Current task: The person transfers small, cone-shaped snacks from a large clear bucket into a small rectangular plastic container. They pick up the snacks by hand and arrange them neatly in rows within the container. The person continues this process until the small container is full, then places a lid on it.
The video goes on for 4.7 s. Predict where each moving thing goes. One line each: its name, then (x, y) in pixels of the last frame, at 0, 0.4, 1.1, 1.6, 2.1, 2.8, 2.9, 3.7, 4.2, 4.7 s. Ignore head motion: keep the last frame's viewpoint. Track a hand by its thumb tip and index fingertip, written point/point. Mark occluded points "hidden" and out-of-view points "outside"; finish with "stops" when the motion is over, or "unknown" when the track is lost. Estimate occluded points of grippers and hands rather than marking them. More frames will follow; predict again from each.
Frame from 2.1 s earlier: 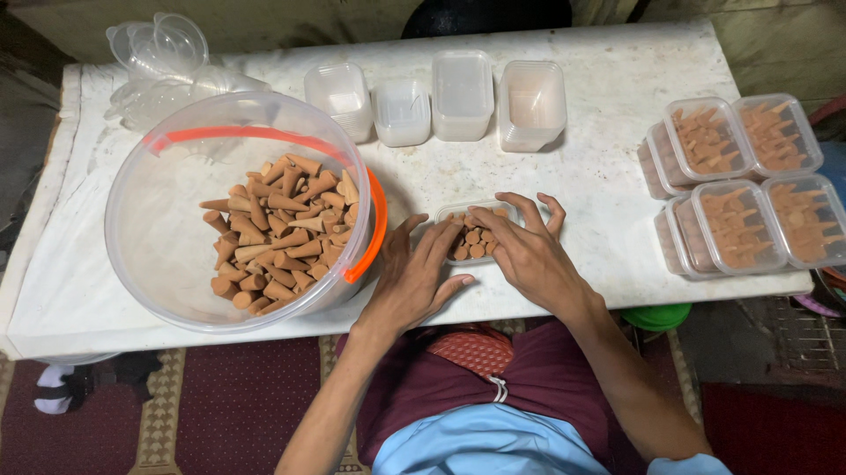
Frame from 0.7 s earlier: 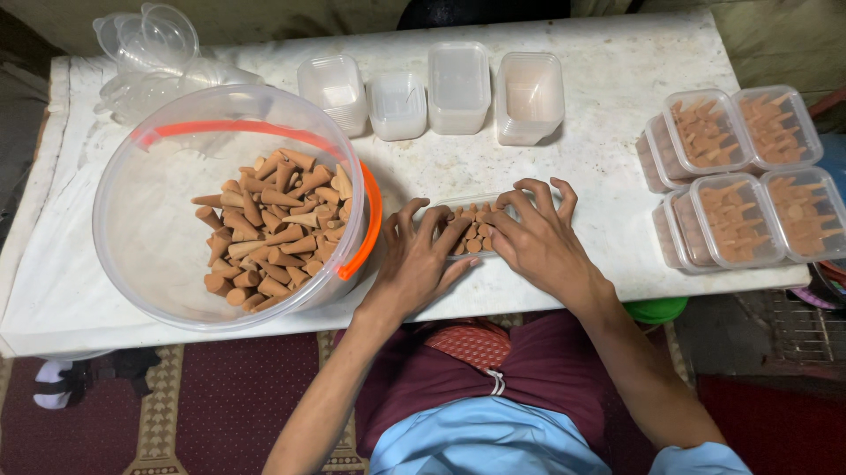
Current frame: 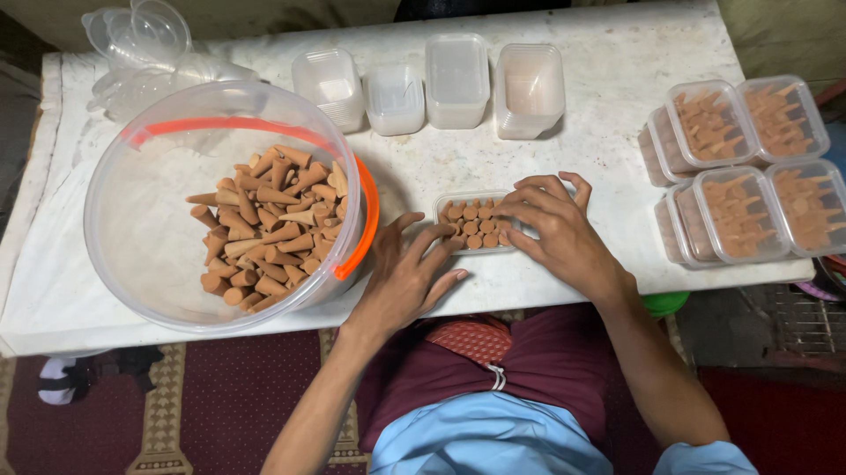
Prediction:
left hand: (463, 273)/(461, 246) (466, 277)/(461, 245) (463, 276)/(458, 248) (468, 264)/(459, 222) (467, 267)/(458, 225) (471, 275)/(461, 234) (470, 275)/(459, 239) (463, 233)/(465, 231) (450, 174)/(450, 150) (428, 134)/(426, 112)
right hand: (504, 229)/(497, 216) (492, 236)/(480, 224) (473, 236)/(465, 217) (501, 212)/(475, 192) (519, 214)/(491, 192) (518, 232)/(498, 219) (516, 233)/(496, 220) (499, 213)/(498, 214) (486, 168)/(483, 162) (450, 109)/(451, 106)

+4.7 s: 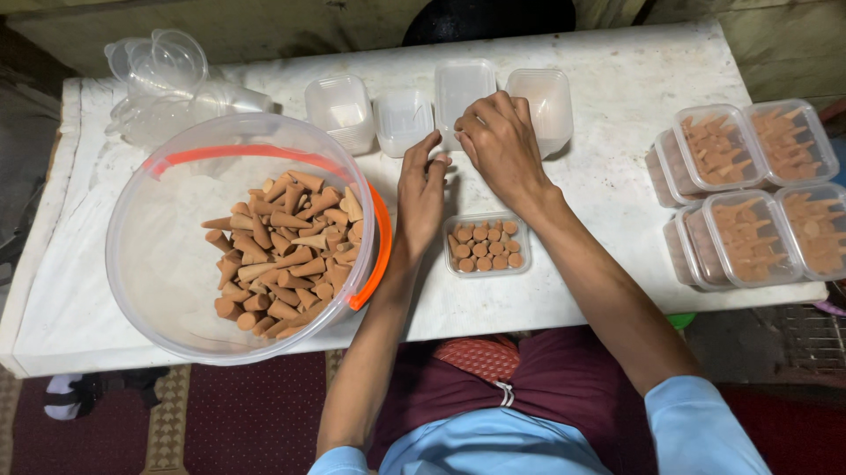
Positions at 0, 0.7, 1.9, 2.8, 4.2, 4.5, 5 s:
clear rectangular plastic lid: (465, 92) (465, 124) (491, 245) (492, 244) (491, 250) stops
left hand: (439, 157)/(436, 135) (440, 159)/(432, 127) (449, 245)/(444, 224) (461, 211)/(453, 226) (475, 215)/(456, 228) stops
right hand: (461, 132)/(461, 130) (495, 148)/(494, 153) (531, 222)/(526, 212) (514, 209)/(506, 210) (485, 215)/(500, 228) (491, 216)/(502, 226) (493, 218)/(503, 228)

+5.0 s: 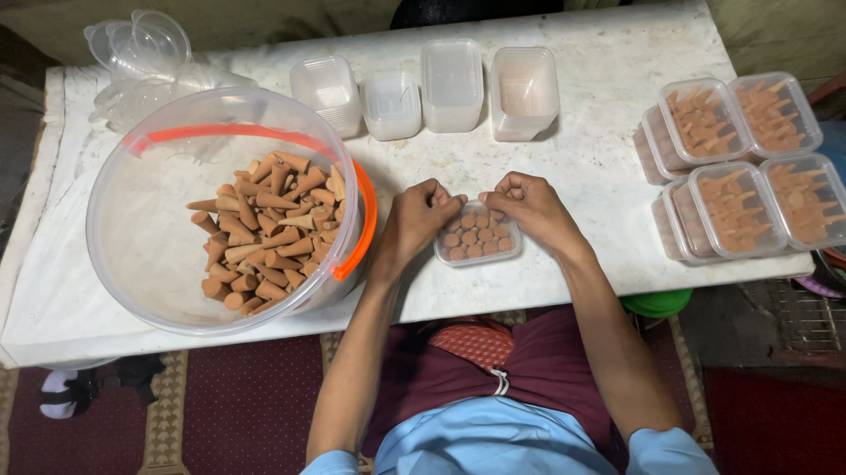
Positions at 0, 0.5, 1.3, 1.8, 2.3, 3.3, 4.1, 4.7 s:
left hand: (461, 200)/(444, 212) (440, 205)/(433, 221) (439, 197)/(437, 223) (437, 198)/(439, 223) (441, 193)/(440, 219) (445, 186)/(437, 209) (464, 190)/(443, 205) (449, 190)/(446, 209)
right hand: (478, 197)/(489, 208) (497, 197)/(501, 208) (506, 196)/(504, 212) (507, 194)/(504, 210) (507, 192)/(507, 210) (488, 188)/(508, 209) (482, 189)/(499, 209) (496, 183)/(504, 206)

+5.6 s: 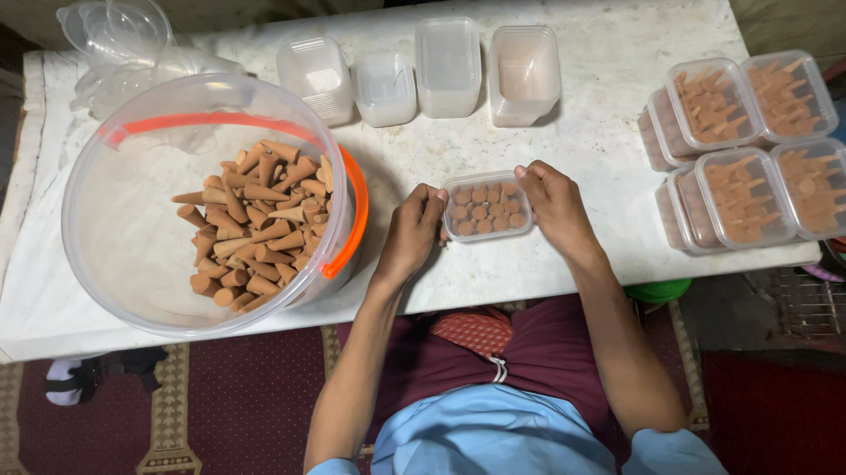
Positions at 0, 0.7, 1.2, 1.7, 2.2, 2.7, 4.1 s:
left hand: (442, 190)/(448, 212) (441, 196)/(447, 213) (442, 203)/(447, 220) (441, 224)/(429, 181) (444, 225)/(436, 180) (452, 227)/(435, 178) (490, 230)/(440, 174)
right hand: (527, 167)/(521, 192) (528, 189)/(516, 199) (525, 207)/(516, 218) (526, 213)/(526, 171) (526, 213)/(518, 169) (520, 222)/(521, 168) (521, 222)/(519, 166)

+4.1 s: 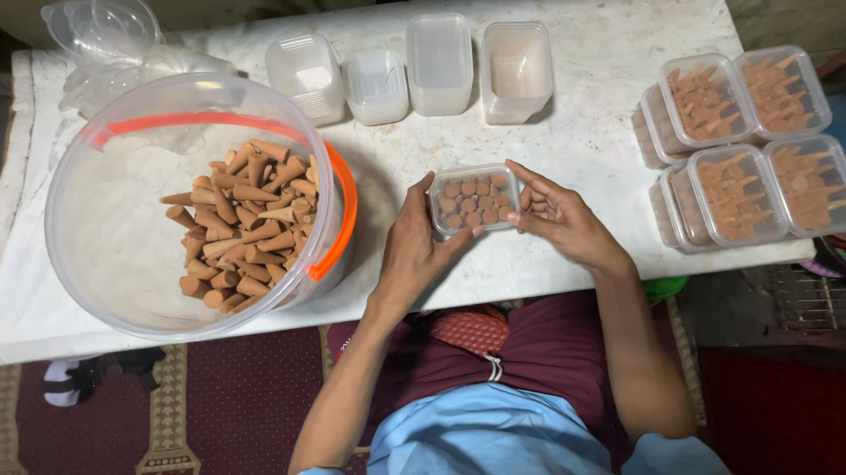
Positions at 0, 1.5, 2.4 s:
left hand: (482, 230)/(432, 173) (460, 167)/(427, 177) (450, 198)/(431, 179)
right hand: (513, 222)/(511, 165) (477, 174)/(506, 179) (496, 248)/(536, 191)

